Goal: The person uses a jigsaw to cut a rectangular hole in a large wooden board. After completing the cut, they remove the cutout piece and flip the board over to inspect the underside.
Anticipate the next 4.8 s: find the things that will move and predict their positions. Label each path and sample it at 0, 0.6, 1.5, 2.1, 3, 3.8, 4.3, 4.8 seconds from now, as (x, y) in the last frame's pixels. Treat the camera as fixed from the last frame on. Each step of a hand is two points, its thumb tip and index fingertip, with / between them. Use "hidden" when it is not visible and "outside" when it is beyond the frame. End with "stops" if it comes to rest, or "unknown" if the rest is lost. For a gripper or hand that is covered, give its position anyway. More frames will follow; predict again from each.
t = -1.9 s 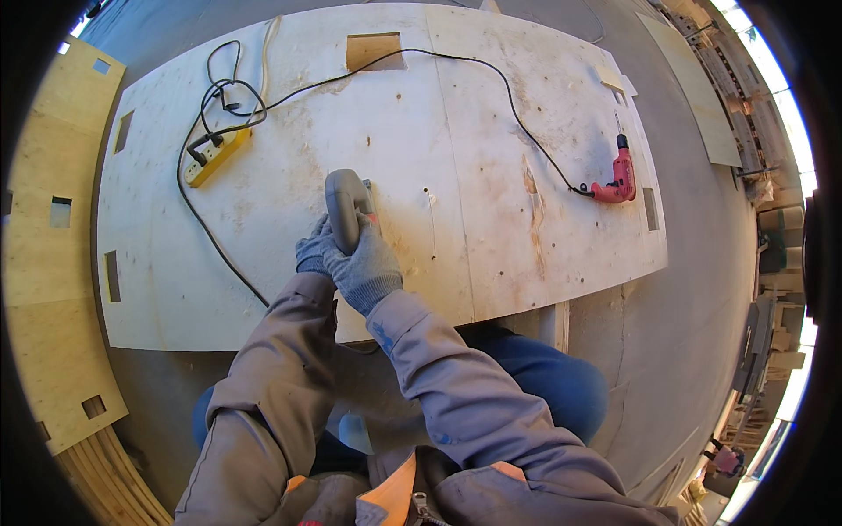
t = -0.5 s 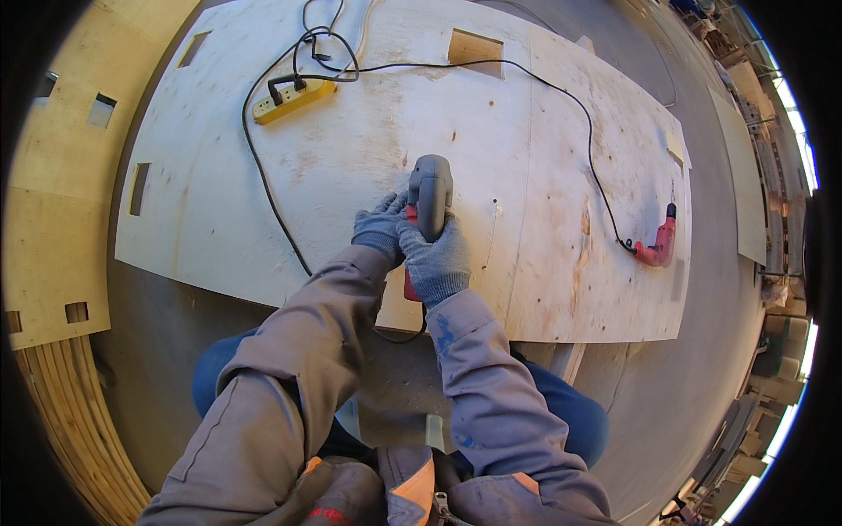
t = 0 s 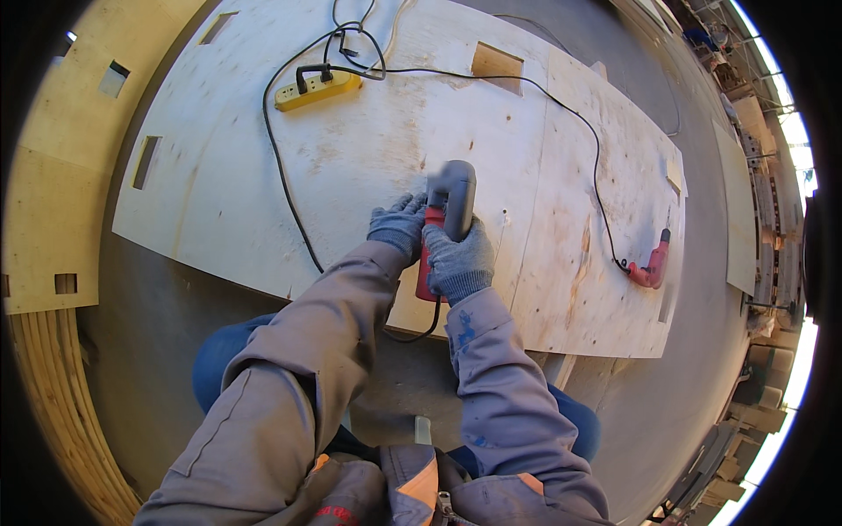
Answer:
grey and red jigsaw: (447, 214) (454, 235) (532, 437) (590, 470) (578, 457) (593, 398) (539, 317) (528, 298)
black jigsaw power cord: (301, 234) (301, 234) (363, 347) (239, 275) (144, 354) (277, 313) (263, 296) (263, 296)
left hand: (432, 235)/(430, 203) (427, 250)/(434, 208) (421, 388)/(401, 356) (261, 296)/(216, 286) (149, 424)/(135, 415) (404, 384)/(395, 362) (456, 404)/(451, 384) (459, 402)/(453, 383)
right hand: (427, 230)/(453, 221) (450, 245)/(470, 233) (525, 457)/(545, 441) (583, 488)/(603, 476) (572, 474)/(593, 456) (595, 434)/(617, 403) (571, 352)/(571, 321) (570, 329)/(560, 299)

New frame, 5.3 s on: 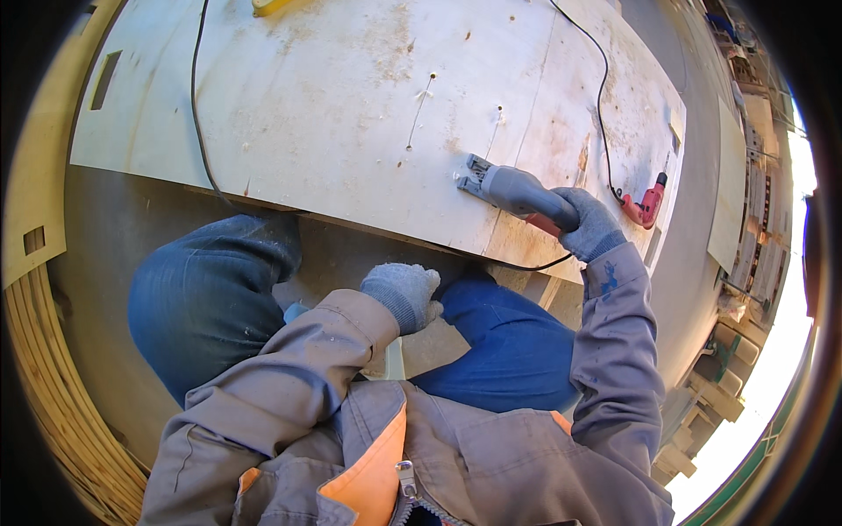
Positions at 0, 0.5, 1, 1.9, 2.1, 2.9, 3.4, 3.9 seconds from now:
left hand: (438, 310)/(429, 287) (480, 258)/(469, 244) (493, 218)/(499, 219) (484, 208)/(501, 207) (483, 207)/(502, 207) (478, 205)/(495, 208) stops
right hand: (564, 233)/(554, 199) (539, 227)/(548, 202) (551, 229)/(553, 203) (551, 220)/(551, 200) stops

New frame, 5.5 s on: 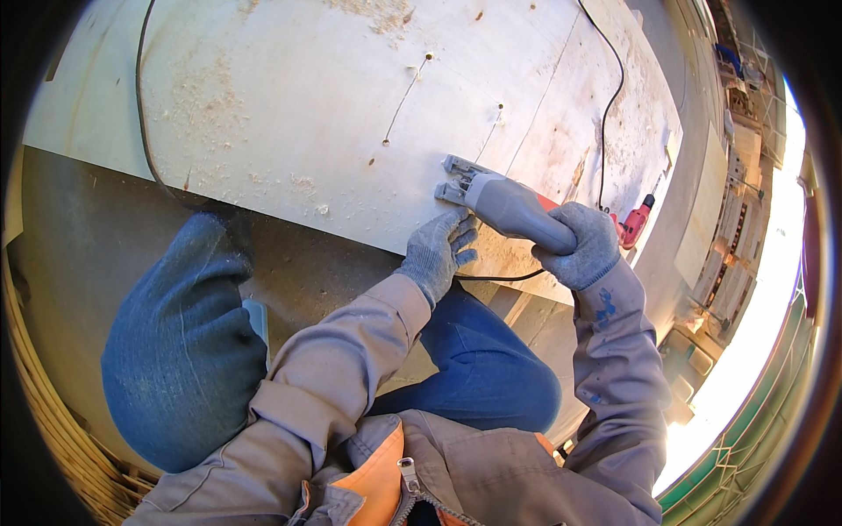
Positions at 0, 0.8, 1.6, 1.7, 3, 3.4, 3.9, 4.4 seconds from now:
grey and red jigsaw: (508, 208) (504, 199) (499, 197) (498, 197) (484, 191) (482, 189) (475, 185) (468, 181)
left hand: (449, 212)/(467, 211) (441, 204)/(460, 202) (436, 200)/(456, 197) (434, 200)/(455, 197) (423, 194)/(444, 190) (418, 192)/(440, 187) (413, 189)/(434, 186) (405, 187)/(428, 183)
right hand: (543, 251)/(547, 227) (539, 242)/(542, 221) (535, 239)/(537, 217) (534, 238)/(537, 217) (520, 233)/(526, 212) (516, 231)/(521, 209) (510, 228)/(516, 207) (505, 226)/(510, 202)

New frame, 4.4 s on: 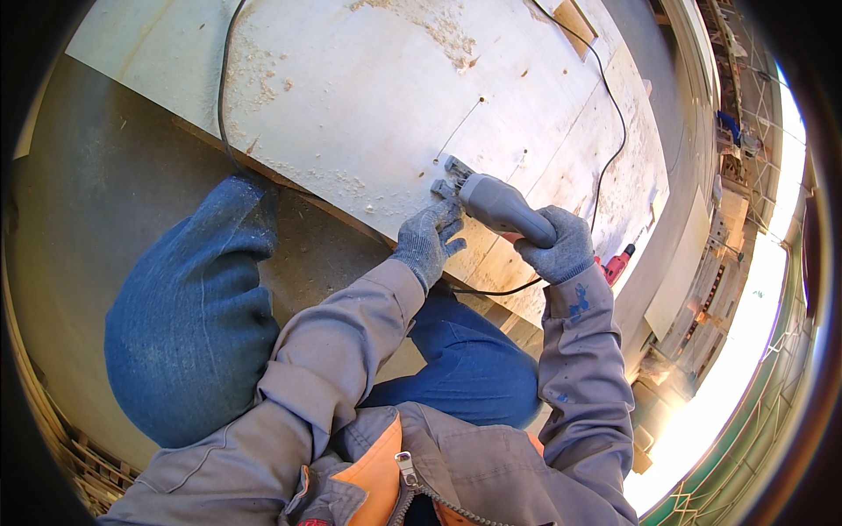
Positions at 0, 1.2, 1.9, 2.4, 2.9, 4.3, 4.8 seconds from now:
grey and red jigsaw: (496, 205) (485, 194) (481, 187) (482, 186) (480, 181) (483, 195) (563, 208)
left hand: (442, 201)/(457, 203) (430, 196)/(447, 193) (427, 192)/(445, 191) (433, 204)/(441, 205) (488, 230)/(497, 223) (667, 26)/(641, 12) (687, 43)/(660, 42)
right hand: (522, 244)/(528, 227) (513, 236)/(518, 215) (508, 227)/(510, 204) (503, 222)/(506, 200) (496, 213)/(503, 194) (507, 231)/(507, 211) (589, 248)/(590, 221)

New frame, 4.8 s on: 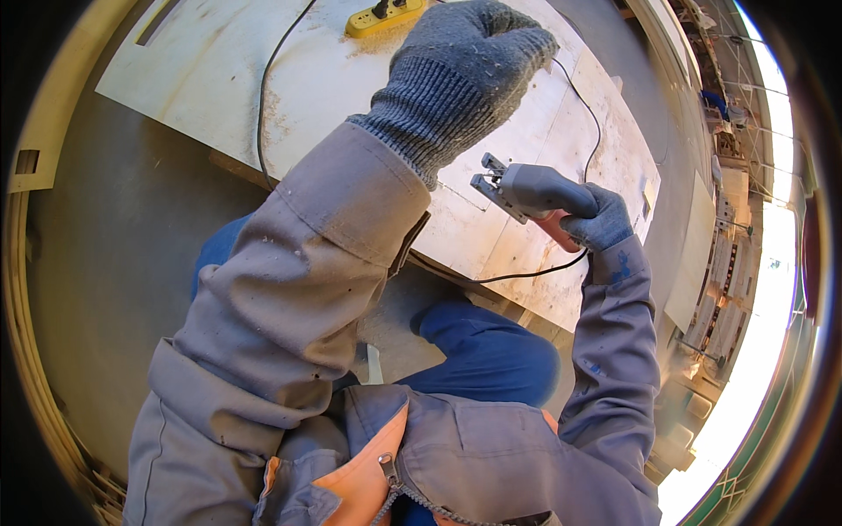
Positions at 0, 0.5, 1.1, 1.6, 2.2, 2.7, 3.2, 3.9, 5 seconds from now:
grey and red jigsaw: (539, 195) (559, 178) (549, 174) (545, 171) (545, 172) (545, 171) (544, 170) (541, 168) (537, 161)
left hand: (547, 41)/(542, 47) (559, 87)/(546, 73) (556, 140)/(547, 120) (501, 196)/(495, 195) (516, 179)/(517, 181) (516, 178)/(516, 180) (514, 176)/(515, 178) (513, 174)/(512, 176) (506, 169)/(509, 168)
right hand: (568, 222)/(564, 201) (579, 200)/(578, 183) (565, 188)/(564, 176) (563, 186)/(566, 175) (569, 193)/(572, 184) (570, 191)/(572, 183) (569, 188)/(571, 181) (567, 186)/(567, 177) (561, 178)/(563, 171)

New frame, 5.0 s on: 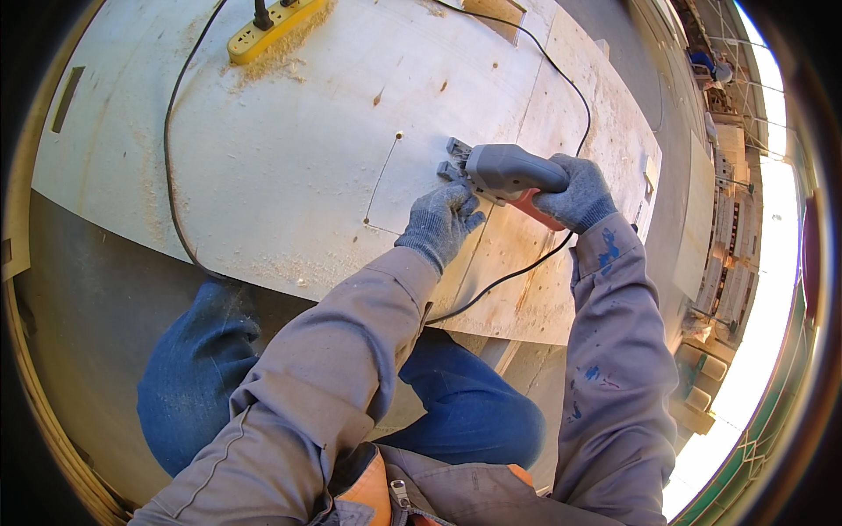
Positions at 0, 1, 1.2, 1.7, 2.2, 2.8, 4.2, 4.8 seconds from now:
grey and red jigsaw: (505, 174) (501, 171) (499, 168) (493, 166) (489, 163) (483, 159) (467, 149) (459, 144)
left hand: (464, 189)/(468, 186) (459, 188)/(462, 185) (456, 188)/(460, 185) (455, 186)/(464, 183) (453, 186)/(463, 183) (448, 183)/(458, 181) (431, 173)/(444, 172) (424, 170)/(437, 166)
right hand: (540, 196)/(543, 182) (536, 193)/(539, 180) (528, 191)/(536, 177) (519, 188)/(533, 174) (519, 185)/(529, 169) (515, 181)/(523, 166) (503, 170)/(508, 154) (495, 165)/(502, 147)

